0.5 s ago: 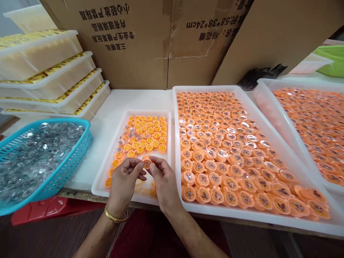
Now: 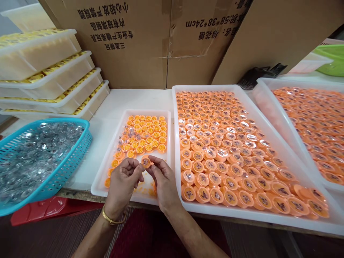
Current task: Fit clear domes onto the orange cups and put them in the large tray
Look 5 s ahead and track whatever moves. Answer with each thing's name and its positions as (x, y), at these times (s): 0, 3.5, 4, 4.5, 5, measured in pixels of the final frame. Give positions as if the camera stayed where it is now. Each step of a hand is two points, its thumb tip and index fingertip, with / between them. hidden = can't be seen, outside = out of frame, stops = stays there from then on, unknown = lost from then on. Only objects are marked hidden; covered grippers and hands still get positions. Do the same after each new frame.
left hand: (144, 163)/(141, 168) (127, 157)/(131, 154) (141, 153)/(140, 156) (136, 165)/(138, 163) (141, 168)/(142, 169)

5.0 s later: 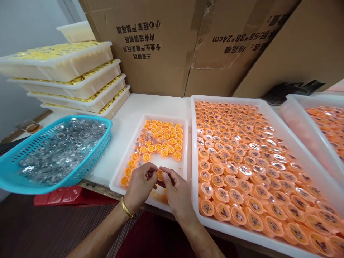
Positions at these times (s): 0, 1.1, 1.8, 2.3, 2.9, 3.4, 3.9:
orange cup: (160, 175) (164, 172) (163, 171) (164, 171) (167, 170) (166, 170) (169, 168)
clear printed dome: hidden hidden hidden (154, 169) (156, 172) (157, 171) (168, 166)
left hand: (158, 172)/(159, 173) (136, 154)/(136, 155) (141, 154)/(142, 155) (156, 166)/(156, 160) (157, 171)/(157, 169) (156, 168)/(157, 167) (168, 165)/(163, 167)
right hand: (164, 170)/(159, 168) (170, 167)/(163, 166) (169, 166)/(163, 164) (170, 167)/(163, 164) (173, 167)/(166, 163) (173, 168)/(166, 162) (171, 170)/(169, 160)

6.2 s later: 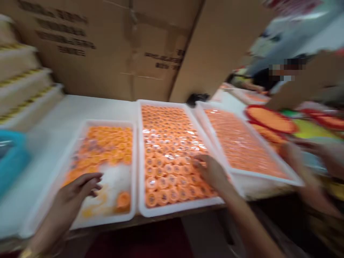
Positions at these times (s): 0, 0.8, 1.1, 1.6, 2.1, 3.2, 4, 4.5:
orange cup: hidden (85, 173) (86, 172) (89, 181) (101, 189) (113, 184) (113, 182) (114, 182)
clear printed dome: hidden hidden hidden (72, 189) (82, 194) (107, 186) (113, 180) (114, 179)
left hand: (96, 178)/(97, 176) (77, 181)/(77, 183) (84, 182)/(84, 189) (70, 184)/(71, 189) (79, 188)/(79, 196) (108, 183)/(111, 179) (115, 179)/(111, 176) (112, 181)/(111, 183)
right hand: (195, 161)/(192, 161) (97, 177)/(90, 175) (95, 170)/(90, 171) (94, 180)/(93, 177) (102, 193)/(99, 183) (112, 188)/(109, 177) (113, 180)/(113, 175) (115, 180)/(112, 172)

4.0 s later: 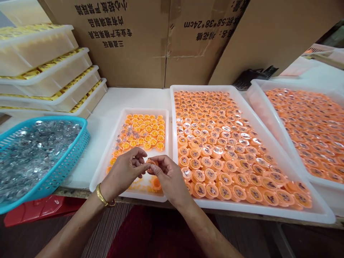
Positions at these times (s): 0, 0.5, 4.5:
left hand: (152, 163)/(147, 161) (149, 165)/(148, 167) (138, 166)/(136, 167)
right hand: (151, 164)/(150, 160) (151, 165)/(149, 157) (145, 176)/(144, 165)

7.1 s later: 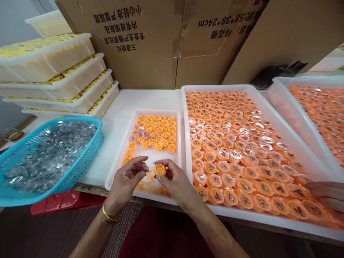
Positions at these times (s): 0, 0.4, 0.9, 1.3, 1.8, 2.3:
clear printed dome: (146, 169) (146, 167) (147, 168) (148, 167) (159, 170) (158, 168)
left hand: (147, 171)/(146, 157) (148, 170)/(151, 155) (148, 169)/(153, 151) (150, 168)/(153, 151) (157, 170)/(169, 158) (159, 168)/(157, 156)

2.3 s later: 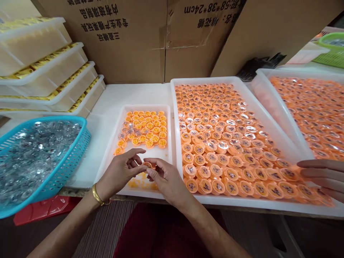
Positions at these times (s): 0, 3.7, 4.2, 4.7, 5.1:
orange cup: (147, 166) (242, 149) hidden hidden hidden
clear printed dome: (147, 165) (242, 147) hidden hidden hidden
right hand: (147, 169)/(142, 160) (240, 148)/(234, 149) (228, 149)/(220, 135) (221, 157)/(216, 140) (203, 153)/(197, 134)

